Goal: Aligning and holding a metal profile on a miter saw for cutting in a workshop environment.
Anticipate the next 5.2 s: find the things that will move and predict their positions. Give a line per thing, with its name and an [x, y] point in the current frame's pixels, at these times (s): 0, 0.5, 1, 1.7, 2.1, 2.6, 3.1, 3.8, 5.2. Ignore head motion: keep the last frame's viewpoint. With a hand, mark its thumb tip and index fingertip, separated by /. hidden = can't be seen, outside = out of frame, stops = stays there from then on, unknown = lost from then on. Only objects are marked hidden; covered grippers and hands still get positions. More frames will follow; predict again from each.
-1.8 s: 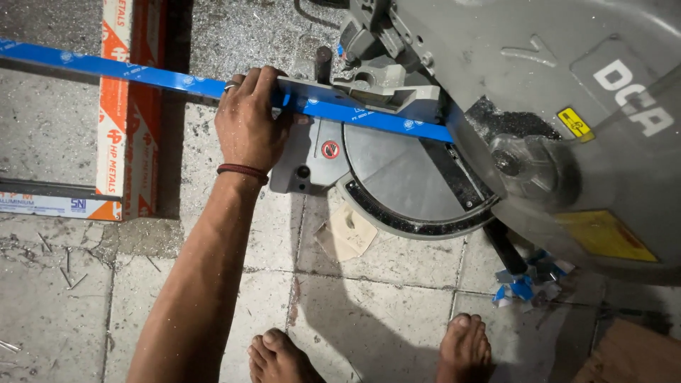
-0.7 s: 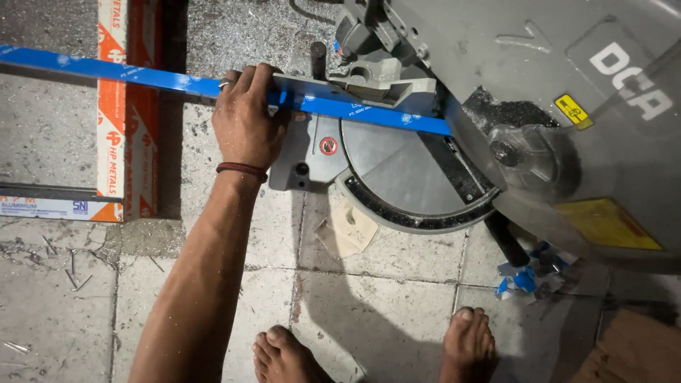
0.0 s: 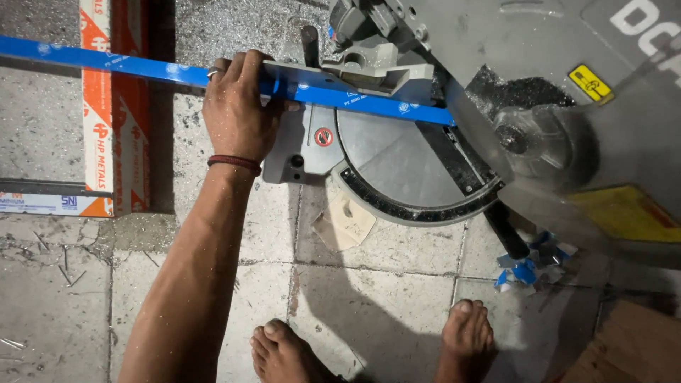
grey DCA miter saw head: [564, 101] [559, 105] [552, 111] [543, 115] [540, 116] [533, 123] [525, 127] [546, 90] [592, 70]
left hand: [297, 97]/[262, 76] [287, 98]/[262, 75] [294, 101]/[265, 76] [292, 99]/[268, 75] [297, 97]/[266, 81] [287, 91]/[266, 79] [296, 95]/[264, 79] [294, 98]/[262, 71] [280, 100]/[265, 82]

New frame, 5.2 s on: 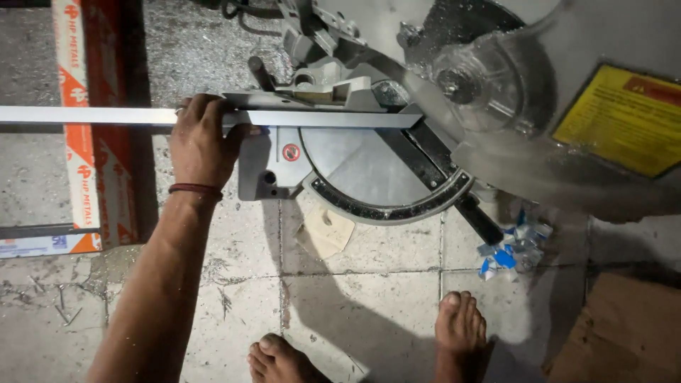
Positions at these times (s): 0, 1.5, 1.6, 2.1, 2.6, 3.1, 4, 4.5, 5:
grey DCA miter saw head: [521, 64] [515, 79] [512, 81] [491, 99] [483, 102] [481, 104] [480, 111] stops

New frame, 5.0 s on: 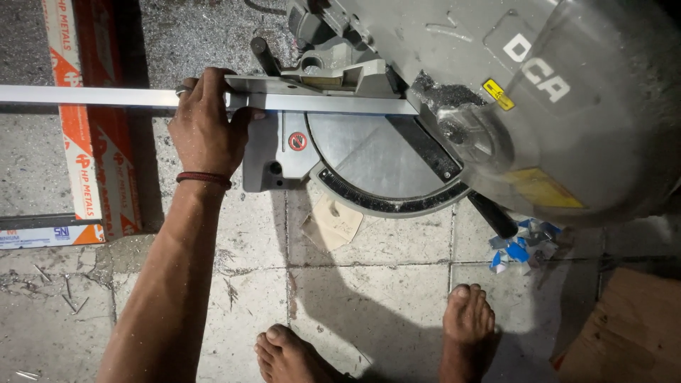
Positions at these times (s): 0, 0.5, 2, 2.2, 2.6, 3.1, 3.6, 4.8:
long aluminium profile with blue film: [172, 98] [171, 98] [17, 112] [61, 114] [154, 116] [171, 111] [165, 112] [164, 108]
grey DCA miter saw head: [497, 101] [494, 102] outside outside outside [545, 56] [535, 60] [513, 87]
left hand: [252, 115]/[226, 89] [250, 113]/[227, 92] [245, 116]/[232, 87] [237, 116]/[220, 85] [246, 122]/[234, 107] [256, 121]/[229, 84] [272, 120]/[224, 94] [263, 113]/[220, 103]

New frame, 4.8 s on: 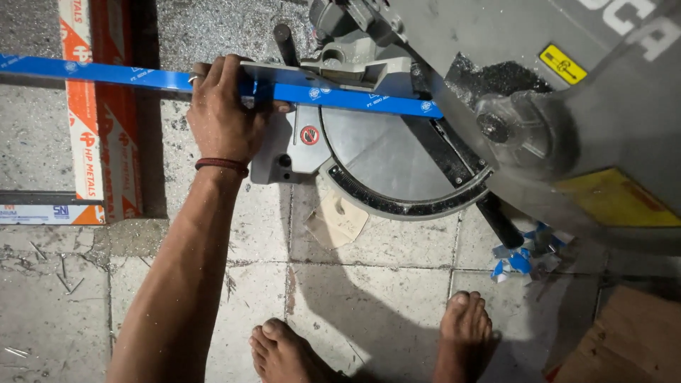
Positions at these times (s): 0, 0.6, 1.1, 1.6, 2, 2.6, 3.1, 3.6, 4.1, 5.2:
long aluminium profile with blue film: [186, 82] [188, 83] [189, 83] [190, 83] [189, 83] [192, 84] [185, 84] [183, 87] [168, 101] [184, 86]
grey DCA miter saw head: [543, 87] [532, 101] [530, 103] [529, 105] [522, 108] [519, 113] [518, 110] [565, 62] [600, 45] [571, 77]
left hand: [286, 95]/[243, 81] [269, 104]/[243, 83] [282, 101]/[244, 81] [265, 105]/[244, 82] [264, 106]/[245, 83] [285, 100]/[244, 86] [284, 100]/[243, 83] [272, 111]/[241, 64] [263, 113]/[241, 92] [259, 95]/[245, 82]

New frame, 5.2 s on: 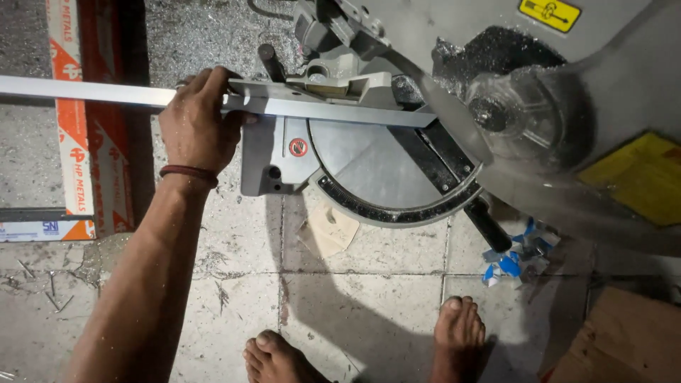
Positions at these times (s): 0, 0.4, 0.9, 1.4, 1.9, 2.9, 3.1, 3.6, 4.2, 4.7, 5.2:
long aluminium profile with blue film: [168, 98] [166, 96] [168, 96] [166, 96] [169, 95] [166, 95] [167, 96] [168, 95] [163, 97] [149, 102] [162, 120]
grey DCA miter saw head: [543, 81] [533, 84] [527, 92] [515, 97] [511, 101] [506, 103] [505, 106] [502, 111] [507, 108] [557, 59] [555, 61]
left hand: [243, 104]/[228, 93] [245, 111]/[225, 95] [240, 111]/[228, 92] [246, 113]/[223, 97] [250, 114]/[223, 95] [246, 115]/[223, 93] [245, 113]/[223, 92] [246, 114]/[223, 95] [251, 116]/[223, 91] [237, 108]/[223, 117] [278, 132]/[233, 117]

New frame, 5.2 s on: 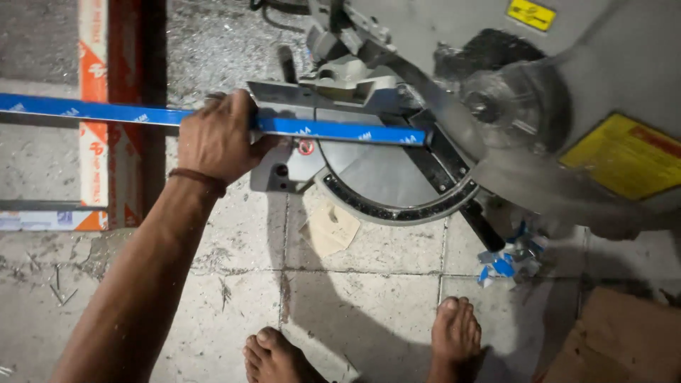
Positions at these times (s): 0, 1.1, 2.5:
long aluminium profile with blue film: [181, 117] [193, 97] [192, 96]
grey DCA miter saw head: [537, 77] [530, 92] [503, 110]
left hand: [286, 132]/[245, 117] [266, 114]/[237, 97] [265, 115]/[240, 97]

